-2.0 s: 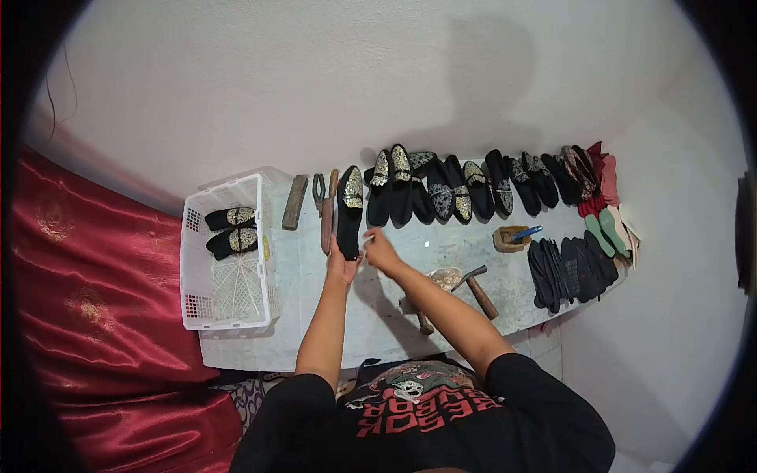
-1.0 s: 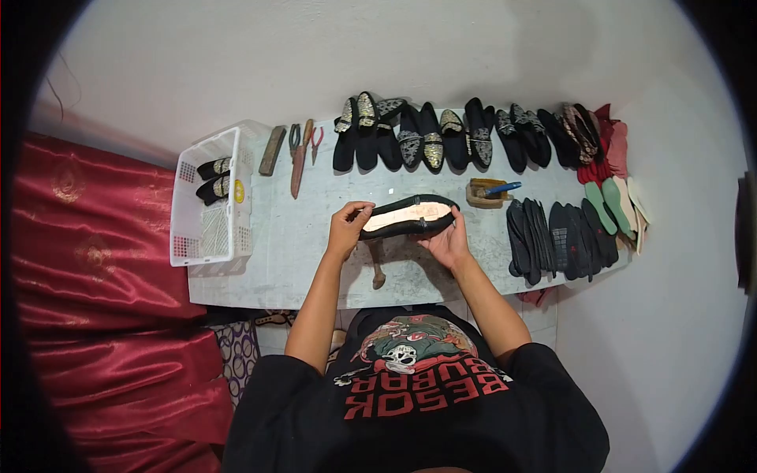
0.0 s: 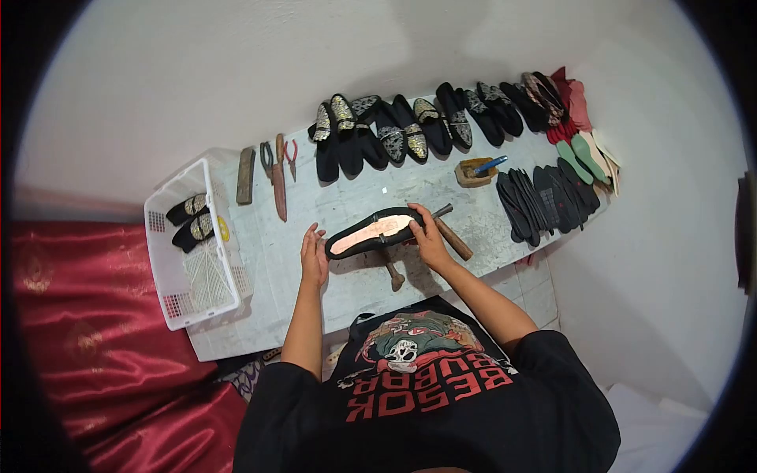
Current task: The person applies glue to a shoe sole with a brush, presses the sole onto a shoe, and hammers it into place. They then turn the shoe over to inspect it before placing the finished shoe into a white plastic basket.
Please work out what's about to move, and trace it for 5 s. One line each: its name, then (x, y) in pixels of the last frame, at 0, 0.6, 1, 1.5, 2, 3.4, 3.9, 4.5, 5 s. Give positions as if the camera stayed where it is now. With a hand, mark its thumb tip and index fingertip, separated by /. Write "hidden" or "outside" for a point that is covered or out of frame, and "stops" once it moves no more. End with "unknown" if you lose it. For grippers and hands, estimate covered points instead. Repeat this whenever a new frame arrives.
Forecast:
black rubber sole: hidden hidden hidden hidden hidden (504, 222) (477, 215) stops
left hand: (310, 232)/(315, 223) (334, 281)/(339, 285) (481, 247)/(483, 245) (542, 195)/(542, 198) (541, 197)/(531, 196) (495, 204)/(514, 206) (463, 200)/(483, 198) (463, 201)/(482, 200) (459, 203)/(478, 203)
right hand: (411, 222)/(410, 204) (447, 237)/(448, 219) (512, 233)/(509, 229) (541, 207)/(542, 199) (545, 206)/(542, 199) (510, 204)/(503, 199) (491, 160)/(490, 161) (495, 158)/(497, 161) (506, 168)/(504, 161)

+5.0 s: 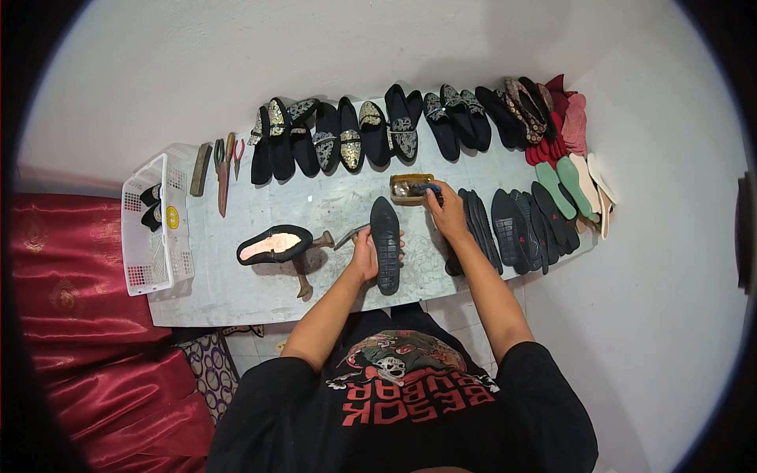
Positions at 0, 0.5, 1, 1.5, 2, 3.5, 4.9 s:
black rubber sole: (386, 245) (387, 244) (399, 232) (403, 226) (402, 229) (400, 231) (389, 226)
blue-handled glue brush: (425, 188) (430, 189) (433, 169) (418, 201) (419, 189) (435, 184) (424, 220)
left hand: (370, 225)/(395, 227) (370, 223)/(396, 224) (382, 206)/(413, 209) (385, 203)/(417, 209) (384, 204)/(418, 213) (374, 204)/(419, 214) (368, 196)/(408, 218)
right hand: (429, 191)/(432, 182) (436, 189)/(439, 185) (441, 168)/(442, 161) (419, 209)/(420, 192) (423, 196)/(424, 180) (437, 193)/(439, 177) (425, 230)/(421, 210)

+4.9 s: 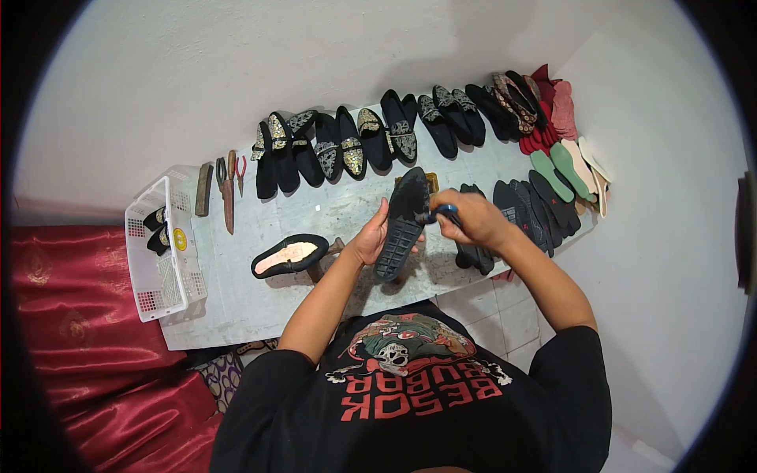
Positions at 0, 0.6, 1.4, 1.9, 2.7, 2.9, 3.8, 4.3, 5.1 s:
black rubber sole: (403, 225) (408, 225) (402, 219) (403, 218) (397, 197) (397, 196) (386, 182) (396, 193) (398, 185)
blue-handled glue brush: (439, 214) (439, 181) (417, 204) (411, 197) (400, 236) (406, 217) (419, 182) (429, 186) (437, 189)
left hand: (380, 198)/(420, 215) (385, 197)/(424, 213) (387, 200)/(419, 207) (385, 200)/(413, 205) (377, 181)/(405, 177) (371, 177)/(402, 173) (357, 165)/(395, 164) (368, 171)/(406, 175) (367, 168)/(405, 162)
right hand: (441, 223)/(436, 204) (436, 189)/(438, 173) (413, 215)/(415, 197) (408, 209)/(410, 188) (399, 244)/(403, 227) (403, 223)/(408, 206) (427, 168)/(423, 168) (425, 186)/(431, 173) (436, 185)/(447, 172)

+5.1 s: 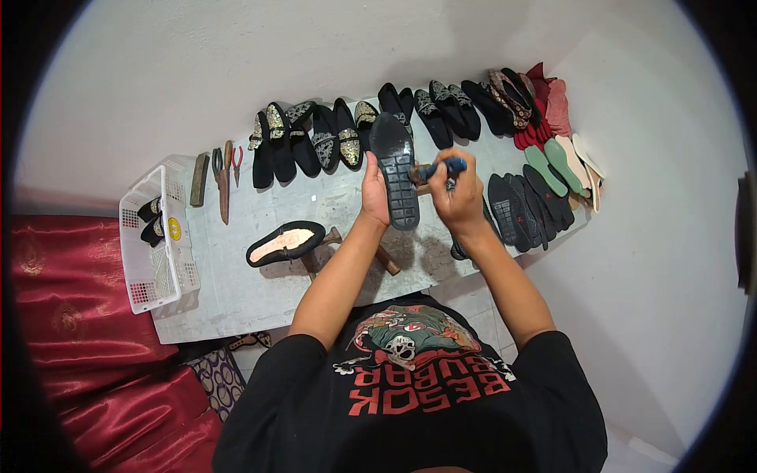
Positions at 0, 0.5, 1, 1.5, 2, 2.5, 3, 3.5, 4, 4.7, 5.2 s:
black rubber sole: (396, 171) (392, 168) (388, 168) (387, 163) (394, 167) (404, 188) (404, 198) (409, 202) (394, 216) (374, 234) (407, 264)
blue-handled glue brush: (436, 170) (441, 200) (435, 220) (426, 212) (412, 180) (418, 145) (420, 143) (438, 124) (438, 134) (433, 172) (427, 172)
left hand: (365, 154)/(404, 148) (361, 150)/(400, 141) (353, 152)/(391, 144) (351, 148)/(388, 139) (363, 153)/(398, 143) (379, 170)/(415, 166) (382, 178)/(415, 174) (389, 180)/(425, 182) (374, 198)/(407, 192) (353, 224)/(382, 227) (410, 246)/(416, 261)
right hand: (436, 167)/(446, 155) (439, 199)/(448, 186) (433, 220)/(442, 205) (430, 207)/(436, 196) (412, 176)/(420, 162) (417, 141)/(426, 130) (418, 139)/(425, 130) (436, 123)/(444, 114) (445, 125)/(446, 125) (438, 167)/(444, 166) (432, 225)/(430, 251)

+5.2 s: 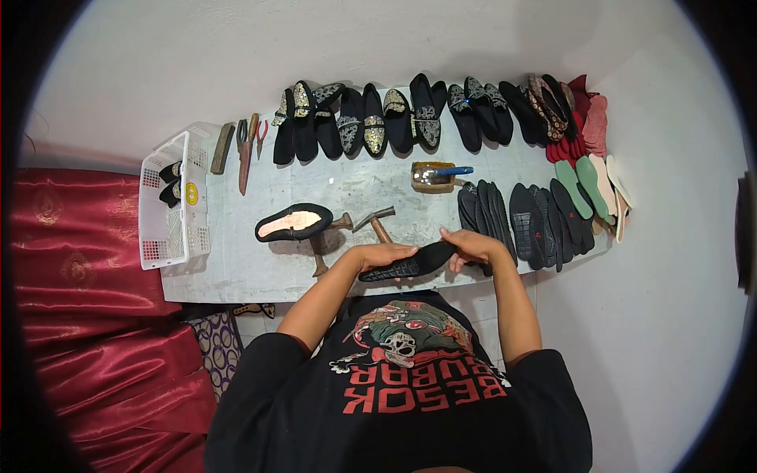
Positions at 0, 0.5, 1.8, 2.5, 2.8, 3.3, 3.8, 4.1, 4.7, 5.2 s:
black rubber sole: (410, 264) (398, 273) (282, 224) stops
wooden-handled hammer: (381, 231) (381, 231) (381, 231) (381, 231) (381, 231) (376, 232) (388, 232) (395, 230) (318, 169) (308, 199)
left hand: (416, 246)/(421, 261) (383, 273)/(391, 282) (261, 245)/(247, 210) (258, 247)/(254, 221) (263, 243)/(259, 215) (292, 237)/(295, 217) (292, 232)/(294, 225) (288, 239)/(277, 244) (290, 221)/(308, 216) (292, 221)/(306, 217)
right hand: (442, 228)/(437, 254) (425, 244)/(429, 260) (310, 236)/(304, 208) (311, 232)/(307, 211) (313, 230)/(310, 211) (373, 228)/(384, 216) (385, 243)/(390, 230) (390, 239)/(396, 228) (298, 184)/(301, 161) (294, 210)/(293, 189)

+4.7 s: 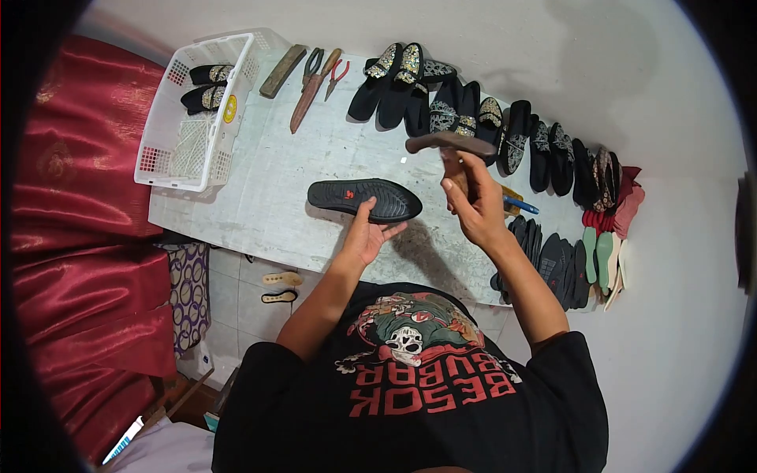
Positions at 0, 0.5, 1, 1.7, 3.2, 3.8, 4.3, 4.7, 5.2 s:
wooden-handled hammer: (453, 168) (407, 184) (403, 172) (417, 178) (433, 218) (428, 234) (409, 238) (398, 250) (395, 247)
right hand: (445, 183)/(451, 156) (409, 200)/(413, 174) (405, 191)/(408, 164) (420, 192)/(421, 165) (427, 232)/(439, 214) (418, 245)/(430, 227) (401, 245)/(412, 227) (391, 254)/(404, 229) (388, 253)/(400, 231)

